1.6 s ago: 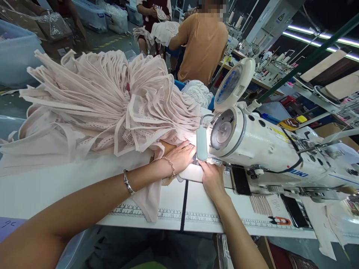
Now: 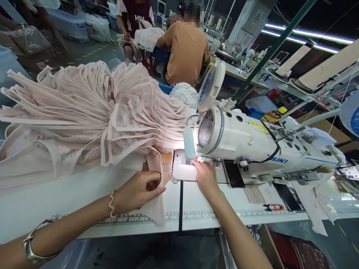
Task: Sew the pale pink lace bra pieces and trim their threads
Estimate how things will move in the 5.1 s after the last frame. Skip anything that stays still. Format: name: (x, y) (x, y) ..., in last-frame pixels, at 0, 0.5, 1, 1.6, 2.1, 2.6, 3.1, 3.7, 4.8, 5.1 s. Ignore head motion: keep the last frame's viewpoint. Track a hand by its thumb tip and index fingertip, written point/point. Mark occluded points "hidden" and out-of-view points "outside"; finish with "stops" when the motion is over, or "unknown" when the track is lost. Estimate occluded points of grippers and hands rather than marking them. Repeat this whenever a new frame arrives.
single pale pink lace bra piece: (155, 185) (167, 179) (168, 175) (167, 165) (167, 159) (172, 165) (174, 164) (175, 163) (177, 163) (178, 166)
left hand: (166, 186)/(150, 192) (163, 186)/(173, 191) (157, 193)/(173, 185) (173, 179)/(174, 173) (173, 163)/(178, 159) (181, 177)/(187, 171) (181, 175)/(188, 169) (181, 174)/(189, 169) (185, 172)/(189, 170) (188, 173)/(189, 172)
right hand: (202, 168)/(190, 159) (202, 169)/(190, 159) (202, 169)/(190, 159) (200, 168)/(190, 159) (205, 166)/(204, 162) (209, 168)/(207, 165) (201, 169)/(201, 170) (200, 165)/(198, 167) (191, 174)/(188, 165) (197, 168)/(190, 162)

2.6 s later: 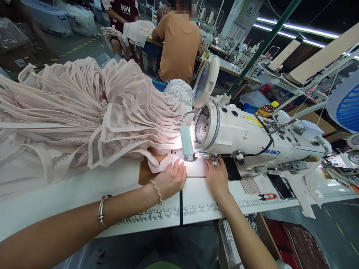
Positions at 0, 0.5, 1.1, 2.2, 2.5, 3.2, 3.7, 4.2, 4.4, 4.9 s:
single pale pink lace bra piece: (170, 163) (172, 162) (173, 161) (174, 160) (176, 163) (176, 161) (177, 159) (176, 158) (176, 158) (173, 154)
left hand: (180, 174)/(185, 167) (179, 172)/(186, 165) (179, 171)/(187, 165) (184, 168)/(187, 166) (186, 170)/(188, 169) (186, 169)/(191, 165) (185, 167)/(189, 163) (185, 166)/(190, 161) (183, 163)/(187, 162) (181, 161)/(182, 163)
right hand: (207, 163)/(204, 160) (199, 164)/(199, 166) (197, 161)/(196, 163) (189, 170)/(186, 162) (195, 164)/(188, 158) (198, 164)/(188, 156) (197, 163)/(188, 157) (193, 162)/(188, 159) (197, 162)/(188, 158) (199, 165)/(187, 161)

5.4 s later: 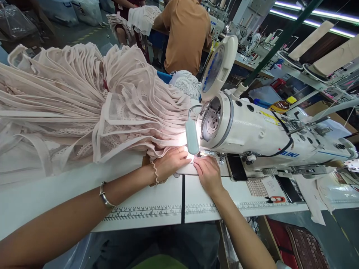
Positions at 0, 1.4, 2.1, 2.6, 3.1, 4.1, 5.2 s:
single pale pink lace bra piece: (176, 152) (175, 151) (174, 150) (174, 151) (175, 144) stops
right hand: (197, 162)/(193, 162) (203, 166)/(191, 165) (202, 166)/(191, 161) (201, 163)/(190, 156) (203, 160)/(195, 151) (204, 160)/(193, 153) (201, 162)/(192, 152)

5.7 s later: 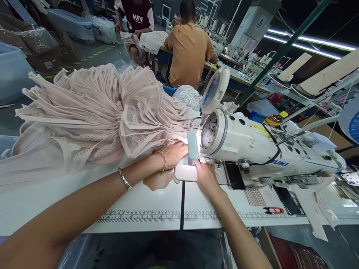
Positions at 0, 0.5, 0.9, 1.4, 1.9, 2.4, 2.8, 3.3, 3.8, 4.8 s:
bundle of pale pink lace bra pieces: (121, 112) (132, 110) (138, 109) hidden hidden (86, 112) (118, 118) (159, 133) stops
orange and black thread snips: (274, 211) (272, 211) (271, 210) (273, 215) (191, 203) (168, 173) (193, 193) (206, 198) stops
small white paper slip: (270, 197) (270, 197) (270, 197) (270, 197) (270, 197) (270, 197) (270, 197) (267, 190) (265, 187) (257, 186)
right hand: (199, 168)/(191, 159) (280, 219)/(271, 206) (275, 216)/(267, 205) (273, 215)/(266, 208) (189, 204)/(190, 199) (169, 171)/(171, 175) (190, 195)/(192, 183) (279, 209)/(279, 197) (280, 200)/(273, 191) (270, 202)/(269, 196)

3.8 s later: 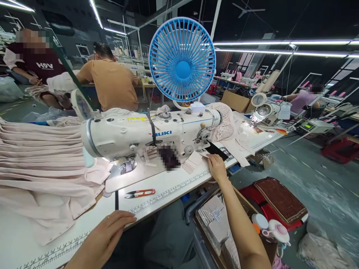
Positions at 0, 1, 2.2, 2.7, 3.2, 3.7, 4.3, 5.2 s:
bundle of pale pink lace bra pieces: (42, 164) (42, 164) (42, 164) (42, 164) (42, 164) outside outside outside
orange and black thread snips: (140, 194) (140, 194) (140, 194) (140, 194) (140, 194) (135, 194) outside outside
small white paper slip: (205, 155) (201, 158) (193, 160) (194, 158) stops
left hand: (124, 226)/(135, 219) (134, 225)/(145, 221) (138, 224)/(151, 222) (134, 226)/(148, 224) (129, 240)/(146, 236) (66, 227)/(70, 212) outside outside
right hand: (209, 158)/(205, 155) (206, 164)/(206, 159) (198, 154)/(200, 156) (192, 160)/(192, 162) (164, 167)/(162, 159) (135, 192)/(137, 185) outside/(75, 267) outside

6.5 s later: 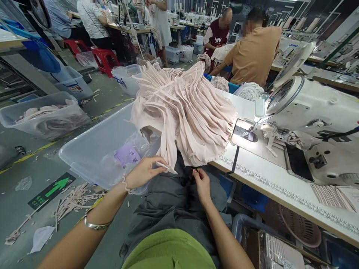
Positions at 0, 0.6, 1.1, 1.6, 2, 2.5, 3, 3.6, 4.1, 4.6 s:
bundle of pale pink lace bra pieces: (182, 111) (188, 111) (195, 110) (195, 110) (193, 110) (195, 108) (196, 106) (194, 106) (191, 104) (187, 106)
orange and black thread snips: (195, 172) (207, 170) (197, 171) (198, 171) (198, 175) (209, 168) (215, 169) (226, 161) (225, 155) (229, 149)
left hand: (169, 166)/(167, 169) (193, 159)/(200, 160) (180, 160)/(187, 164) (179, 161)/(187, 163) (176, 159)/(192, 158) (180, 159)/(193, 159) (195, 156)/(200, 158) (200, 157)/(203, 156) (199, 159)/(206, 159) (213, 149)/(216, 144)
right hand: (194, 170)/(194, 176) (209, 168)/(200, 176) (198, 166)/(192, 177) (198, 168)/(194, 177) (199, 172)/(195, 182) (209, 166)/(204, 176) (215, 165)/(209, 175) (219, 161)/(219, 162) (225, 157)/(225, 159) (230, 151)/(230, 152)

